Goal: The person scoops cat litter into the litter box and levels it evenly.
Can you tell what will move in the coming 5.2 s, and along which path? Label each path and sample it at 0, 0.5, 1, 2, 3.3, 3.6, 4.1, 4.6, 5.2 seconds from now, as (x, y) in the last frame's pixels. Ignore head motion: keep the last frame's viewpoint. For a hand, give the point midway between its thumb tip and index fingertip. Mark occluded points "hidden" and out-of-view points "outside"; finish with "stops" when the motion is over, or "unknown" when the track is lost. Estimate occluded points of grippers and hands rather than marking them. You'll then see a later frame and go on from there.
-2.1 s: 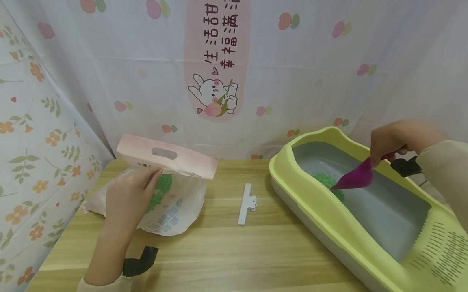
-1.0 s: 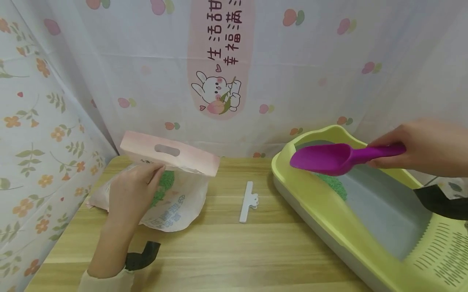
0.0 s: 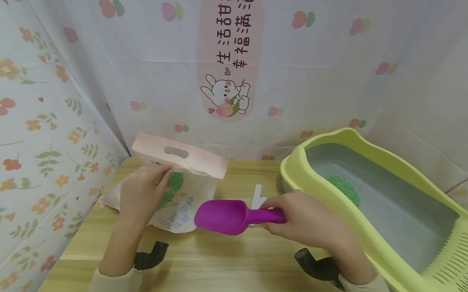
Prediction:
purple plastic scoop: (234, 217) (199, 207) (192, 208) (172, 205) (165, 204) (165, 201) (163, 205) (165, 205) (172, 202)
right hand: (265, 224) (220, 215) (212, 212) (183, 210) (171, 214) (170, 213) (168, 214) (171, 214) (180, 207)

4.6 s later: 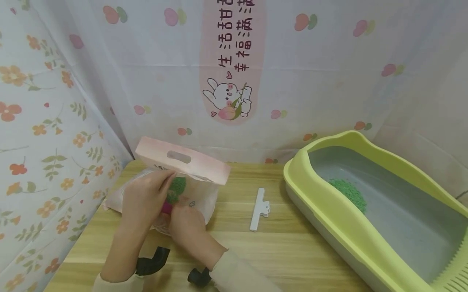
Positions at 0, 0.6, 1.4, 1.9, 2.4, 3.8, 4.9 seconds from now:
purple plastic scoop: (167, 208) (174, 205) (189, 207) (197, 211) (216, 211) (338, 205) (396, 202)
right hand: (173, 218) (182, 211) (208, 226) (219, 228) (242, 232) (374, 234) (436, 226)

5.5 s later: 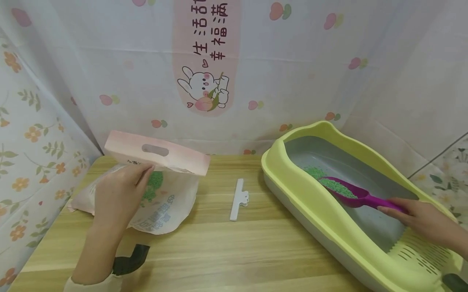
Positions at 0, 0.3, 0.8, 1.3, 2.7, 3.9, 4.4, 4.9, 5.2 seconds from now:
purple plastic scoop: (358, 196) (357, 197) (357, 196) (353, 188) (358, 178) (370, 157) (359, 150) (322, 172) (300, 186)
right hand: (386, 212) (385, 212) (384, 207) (378, 193) (381, 176) (403, 159) (393, 157) (360, 184) (335, 202)

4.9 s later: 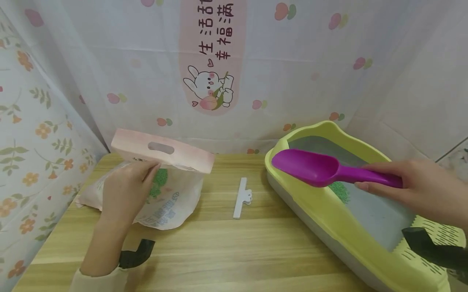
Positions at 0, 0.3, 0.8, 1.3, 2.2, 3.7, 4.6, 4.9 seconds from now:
purple plastic scoop: (326, 170) (304, 184) (265, 197) (226, 202) (188, 193) (164, 184) (162, 179) (161, 178)
right hand: (363, 183) (338, 200) (296, 214) (253, 215) (204, 206) (178, 192) (169, 190) (168, 192)

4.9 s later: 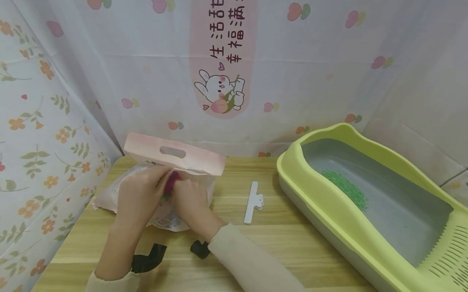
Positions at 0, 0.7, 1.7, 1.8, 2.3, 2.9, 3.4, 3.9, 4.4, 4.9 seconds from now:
purple plastic scoop: (172, 182) (171, 181) (173, 187) (173, 187) (176, 190) (182, 199) (195, 203) (217, 205) (242, 206) (276, 213)
right hand: (179, 195) (179, 197) (182, 200) (182, 201) (188, 207) (200, 220) (216, 223) (238, 228) (267, 227) (306, 242)

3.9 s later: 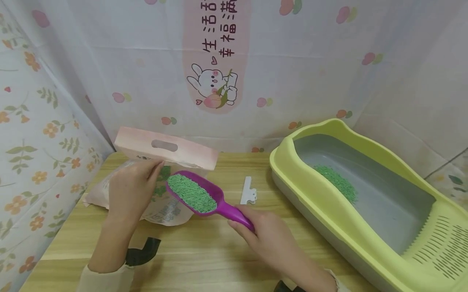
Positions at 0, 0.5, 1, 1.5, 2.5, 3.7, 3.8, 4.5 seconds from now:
purple plastic scoop: (210, 200) (235, 200) (268, 206) (316, 195) (375, 185) (369, 200) (370, 200) (365, 195)
right hand: (231, 222) (259, 220) (297, 233) (349, 220) (406, 210) (394, 214) (393, 212) (389, 203)

